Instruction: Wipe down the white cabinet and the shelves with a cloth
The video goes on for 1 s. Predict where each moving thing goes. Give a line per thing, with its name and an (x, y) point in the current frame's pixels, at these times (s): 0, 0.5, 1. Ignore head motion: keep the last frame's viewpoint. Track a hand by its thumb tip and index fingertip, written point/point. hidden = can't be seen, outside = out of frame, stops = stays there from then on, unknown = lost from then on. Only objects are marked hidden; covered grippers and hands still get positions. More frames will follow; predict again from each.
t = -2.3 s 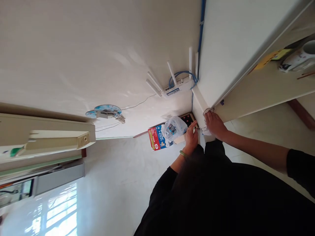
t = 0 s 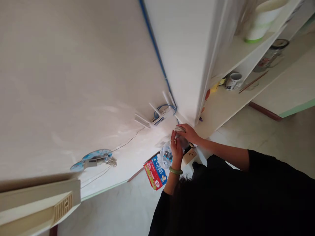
gray cloth with blue edge: (181, 134) (227, 133) (254, 120)
left hand: (177, 136)/(176, 130) (223, 124)/(224, 126) (227, 112)/(228, 113)
right hand: (178, 131)/(175, 126) (230, 123)/(224, 122) (252, 116)/(249, 120)

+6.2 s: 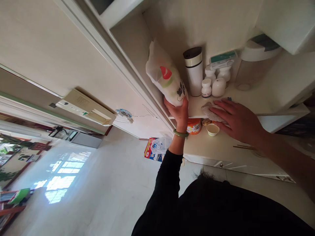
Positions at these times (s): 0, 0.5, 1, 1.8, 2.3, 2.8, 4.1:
gray cloth with blue edge: (212, 111) (191, 112) (184, 107) (177, 100) (186, 107) (193, 107) (230, 104)
plastic bag of paper cups: (166, 77) (132, 94) (99, 122) (103, 119) (151, 91) (168, 77) (167, 78)
left hand: (185, 95)/(164, 92) (174, 116)/(157, 112) (154, 136)/(141, 129) (159, 135)/(149, 129) (180, 110)/(165, 103) (186, 98)/(164, 93) unknown
right hand: (215, 119)/(209, 108) (194, 120)/(189, 111) (170, 101)/(175, 100) (175, 105)/(175, 106) (185, 106)/(181, 106) (197, 111)/(189, 107) (236, 109)/(229, 102)

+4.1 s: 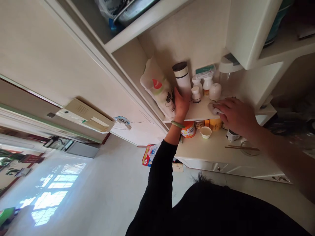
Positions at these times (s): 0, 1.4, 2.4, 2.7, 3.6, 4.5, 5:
gray cloth with blue edge: (215, 108) (216, 126) (215, 133) (209, 152) (225, 155) (229, 155) (229, 151)
white thermos with dark lid: hidden (212, 151) (196, 129) (179, 113) (181, 81) stops
right hand: (220, 112)/(214, 106) (218, 136)/(209, 122) (213, 146)/(207, 139) (212, 156)/(205, 151) (228, 153)/(222, 147) (231, 153)/(225, 146) (231, 147)/(229, 141)

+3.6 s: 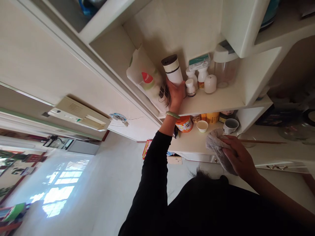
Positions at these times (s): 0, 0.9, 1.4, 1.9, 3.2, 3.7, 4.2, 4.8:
gray cloth with blue edge: (220, 149) (223, 149) (223, 145) (228, 112) (223, 115) (224, 114) (226, 113) (220, 115)
small white pill bottle with dark label: (190, 87) (190, 87) (190, 88) (209, 109) (211, 123) stops
left hand: (187, 73)/(175, 72) (183, 88)/(170, 76) (195, 93)/(188, 88) (213, 113)/(207, 108) (218, 128)/(211, 123) (218, 132)/(210, 121) (215, 130)/(210, 120) (214, 128)/(210, 126)
right hand: (222, 148)/(216, 142) (225, 147)/(220, 140) (226, 141)/(223, 136) (223, 121)/(220, 105) (215, 111)/(219, 105) (217, 115)/(223, 107) (219, 115)/(226, 106) (210, 119)/(218, 110)

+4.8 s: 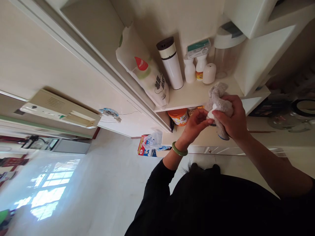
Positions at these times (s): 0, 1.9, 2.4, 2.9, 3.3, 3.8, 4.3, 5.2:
gray cloth with blue edge: (220, 106) (212, 107) (224, 130) (227, 105) (210, 117) (222, 103) (217, 117) (215, 116)
small white pill bottle with dark label: (212, 115) (198, 110) (205, 114) (203, 111) (204, 123) (205, 108) (208, 127) (208, 125)
left hand: (215, 119)/(210, 117) (209, 115)/(203, 107) (212, 122)/(214, 115) (205, 116)/(205, 110) (213, 126)/(207, 125) (208, 117)/(208, 102) (210, 115)/(210, 131) (216, 119)/(213, 120)
right hand: (210, 110)/(218, 101) (203, 120)/(205, 103) (208, 109)/(201, 124) (234, 108)/(224, 91) (211, 108)/(206, 114) (230, 96)/(218, 95) (208, 120)/(212, 115) (209, 114)/(210, 110)

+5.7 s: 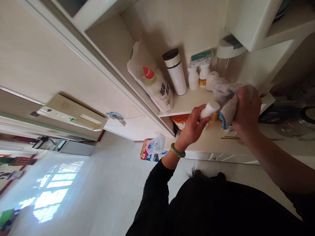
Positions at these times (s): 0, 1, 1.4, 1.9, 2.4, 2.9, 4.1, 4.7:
gray cloth with blue edge: (228, 100) (219, 99) (220, 100) (219, 98) (219, 99) (233, 95) (231, 98) (228, 99)
small white pill bottle with dark label: (209, 110) (176, 89) (177, 88) stops
flat teal and clear box: (201, 58) (201, 58) (201, 58) (205, 62) (172, 45) (168, 48) stops
rounded white toothpick holder: (212, 81) (212, 81) (212, 81) (212, 81) (212, 81) (212, 81) (188, 80) (187, 84)
left hand: (211, 117)/(206, 107) (178, 96)/(179, 78) (188, 87)/(188, 74) (200, 63)/(205, 54) (187, 54)/(176, 32) (194, 69)/(196, 58) (195, 94)/(200, 80) (190, 93)/(195, 93)
right hand: (239, 88)/(237, 99) (216, 96)/(217, 91) (217, 96)/(216, 91) (216, 98)/(215, 93) (216, 99)/(216, 92) (240, 94)/(237, 89) (237, 94)/(235, 89) (231, 95)/(231, 89)

